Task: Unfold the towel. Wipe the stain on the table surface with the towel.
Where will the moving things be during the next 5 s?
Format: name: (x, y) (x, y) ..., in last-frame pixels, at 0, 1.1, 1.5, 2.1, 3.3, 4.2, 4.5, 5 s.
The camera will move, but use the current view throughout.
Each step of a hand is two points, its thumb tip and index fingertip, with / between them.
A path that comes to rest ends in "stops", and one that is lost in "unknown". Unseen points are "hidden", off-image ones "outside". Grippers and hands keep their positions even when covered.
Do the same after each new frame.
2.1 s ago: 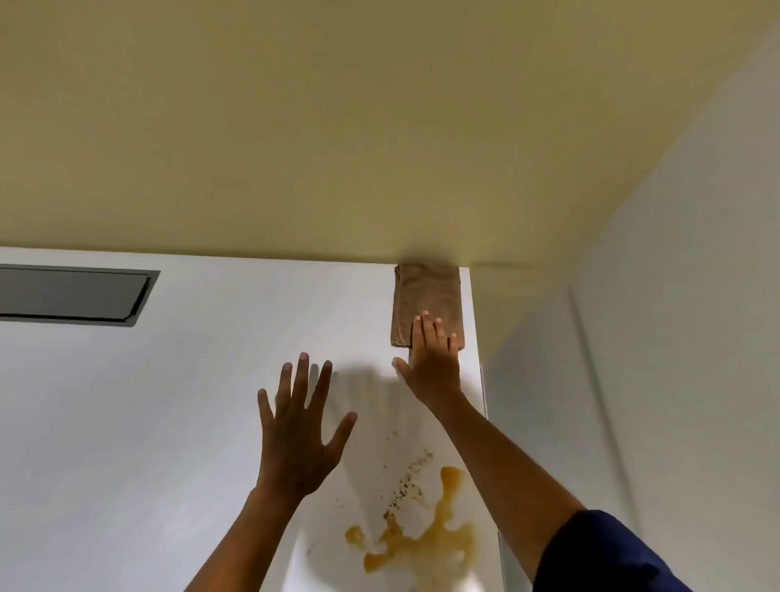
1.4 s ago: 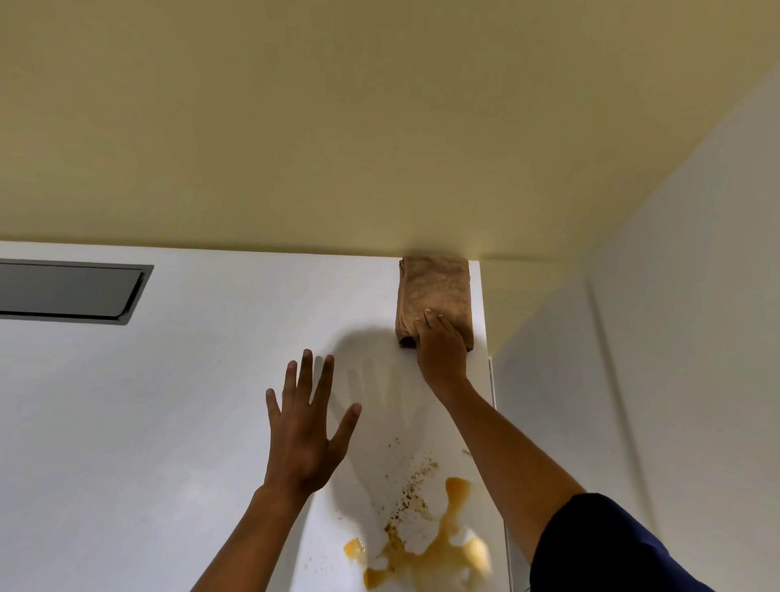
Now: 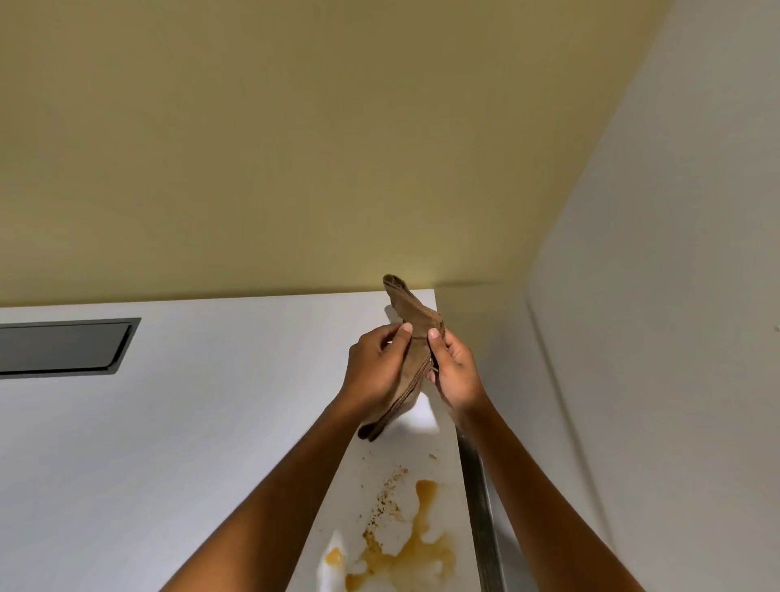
brown towel: (411, 356) outside outside outside (391, 484) (381, 487) (362, 505) (340, 557)
left hand: (408, 325)/(418, 335) outside outside outside (322, 519)/(315, 519) (258, 505)/(262, 472) stops
right hand: (430, 332)/(412, 323) outside/(514, 544) outside outside (373, 478)/(404, 427) (326, 484)/(345, 459) (322, 515)/(325, 488) (339, 544)/(369, 490)

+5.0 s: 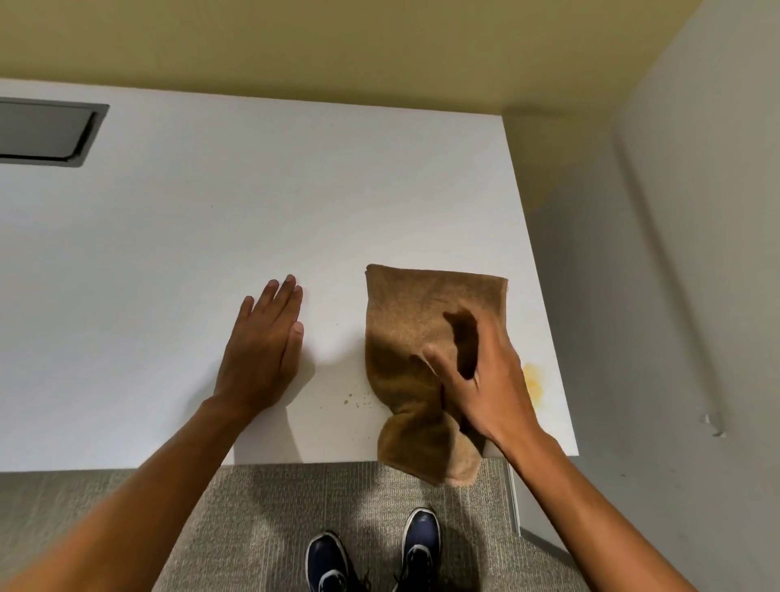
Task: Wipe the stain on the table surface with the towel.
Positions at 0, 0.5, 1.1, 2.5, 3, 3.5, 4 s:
brown towel: (431, 360) (432, 362) (367, 368) (444, 365) (451, 371) stops
left hand: (292, 324)/(294, 292) (292, 319)/(298, 286) (281, 313)/(284, 276) (291, 319)/(292, 290) (289, 319)/(292, 291) (289, 319)/(293, 290) (316, 341)/(301, 292)
right hand: (427, 348)/(453, 301) (416, 330)/(420, 312) (330, 339)/(330, 326) (370, 373)/(411, 374) (411, 392)/(421, 363) (412, 396)/(424, 349) (388, 393)/(415, 344)

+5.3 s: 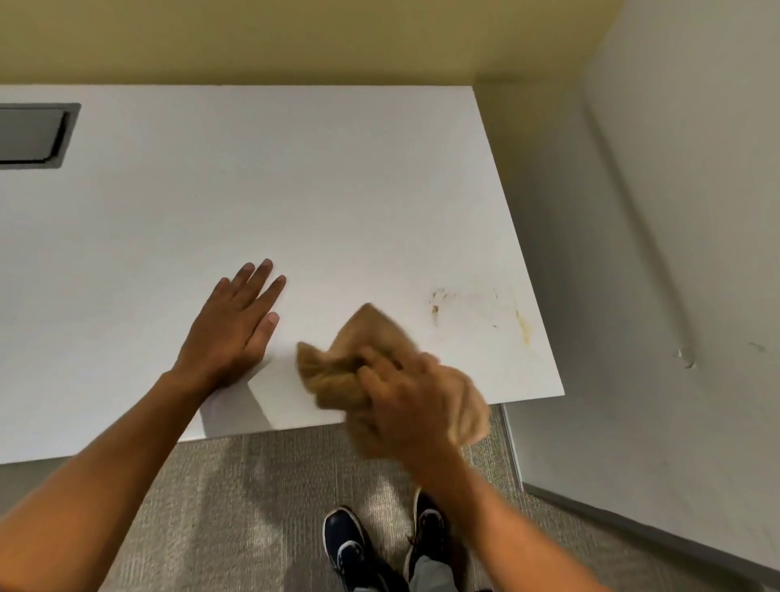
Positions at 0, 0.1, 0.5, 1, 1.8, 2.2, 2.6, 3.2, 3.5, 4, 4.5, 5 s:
brown towel: (388, 382) (459, 366) (455, 370) (444, 309) (477, 269) (458, 316) (506, 325) (432, 349) (494, 288) (442, 354) (452, 327) (472, 293)
left hand: (271, 313)/(280, 277) (271, 313)/(279, 278) (275, 311)/(277, 278) (311, 308)/(301, 270) stops
right hand: (364, 391)/(369, 382) (452, 356)/(444, 332) (409, 362)/(417, 336) (403, 285)/(421, 278) (458, 243)/(460, 225) (417, 303)/(426, 267) (498, 304)/(498, 275) (395, 334)/(406, 334) (490, 247)/(483, 237) (402, 325)/(409, 319) (449, 288)/(426, 279) (440, 272)/(457, 240)

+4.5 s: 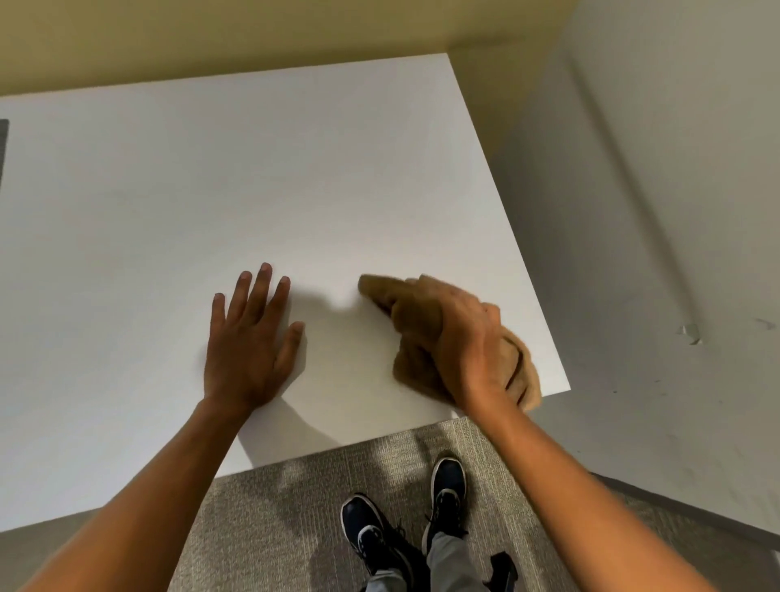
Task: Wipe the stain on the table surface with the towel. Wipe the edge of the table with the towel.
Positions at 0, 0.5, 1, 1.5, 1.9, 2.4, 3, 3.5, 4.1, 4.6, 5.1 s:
brown towel: (450, 341) (467, 294) (429, 402) (462, 309) (333, 415) (493, 378) (518, 356) (444, 297) (515, 369) (549, 374) (595, 378)
left hand: (293, 325)/(282, 284) (294, 325)/(282, 283) (294, 328)/(282, 286) (289, 323)/(281, 284) (270, 321)/(270, 284) (286, 325)/(275, 293) (329, 312)/(318, 274) (338, 302)/(330, 258) (419, 289)/(414, 242) (507, 281)/(488, 232) (503, 280)/(490, 231)
right hand: (444, 300)/(417, 289) (432, 275)/(446, 238) (394, 379)/(395, 353) (427, 290)/(440, 279) (287, 434)/(294, 426) (492, 395)/(478, 371) (503, 358)/(498, 315) (411, 264)/(416, 272) (500, 362)/(497, 359) (564, 358)/(560, 341) (618, 365)/(589, 382)

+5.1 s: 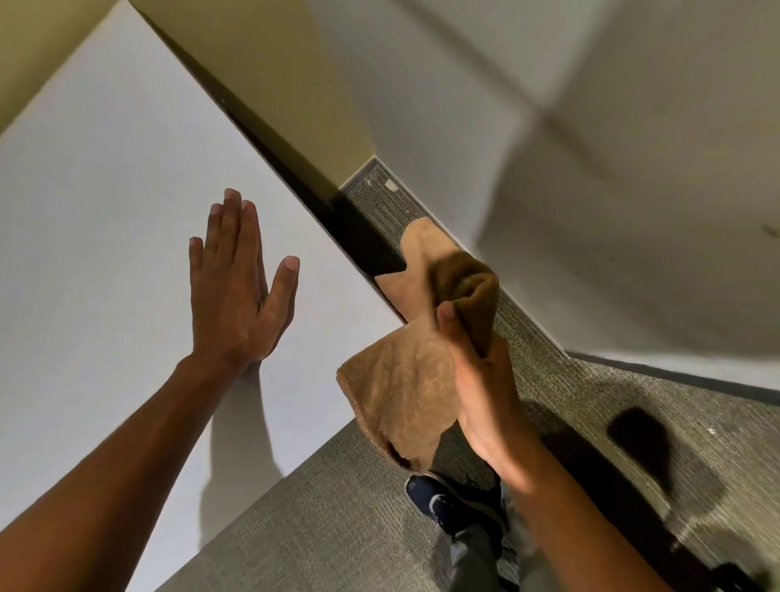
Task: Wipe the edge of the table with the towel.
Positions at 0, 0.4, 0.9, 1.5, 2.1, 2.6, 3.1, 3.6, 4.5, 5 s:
brown towel: (422, 339) (399, 338) (381, 301) (380, 315) (395, 354) (412, 395) (384, 313) (398, 369) (324, 472) (276, 490)
left hand: (290, 256)/(249, 201) (289, 257)/(241, 199) (286, 257)/(232, 203) (286, 260)/(226, 202) (285, 261)/(225, 205) (281, 260)/(221, 201) (284, 262)/(223, 200) (278, 263)/(217, 207) (204, 459)/(159, 389) (201, 461)/(156, 390)
right hand: (436, 310)/(430, 340) (389, 315)/(428, 360) (348, 248)/(349, 261) (355, 262)/(360, 269) (394, 311)/(389, 314) (409, 369)/(416, 368) (354, 266)/(365, 263) (393, 331)/(396, 334) (304, 497)/(316, 466) (246, 508)/(293, 457)

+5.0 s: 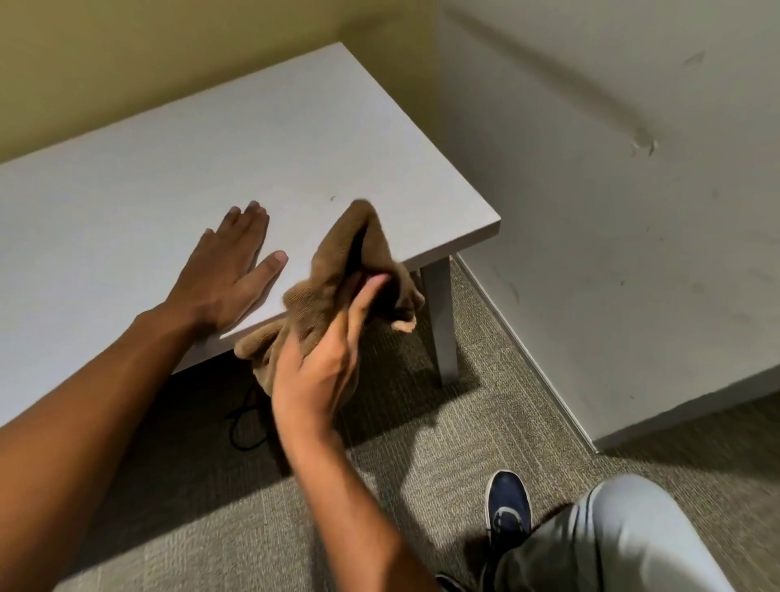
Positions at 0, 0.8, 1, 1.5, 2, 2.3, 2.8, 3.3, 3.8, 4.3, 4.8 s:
brown towel: (329, 299) (460, 258) (432, 272) (290, 349) (435, 344) (442, 285) (377, 294) (317, 307) (437, 272) (476, 259) (307, 343)
right hand: (296, 307)/(359, 271) (472, 233)/(477, 234) (428, 265)/(433, 260) (285, 356)/(286, 336) (439, 343)/(488, 313) (458, 242)/(497, 240) (370, 277)/(390, 263) (292, 315)/(306, 294) (421, 253)/(443, 240) (483, 226)/(489, 238) (301, 311)/(324, 313)

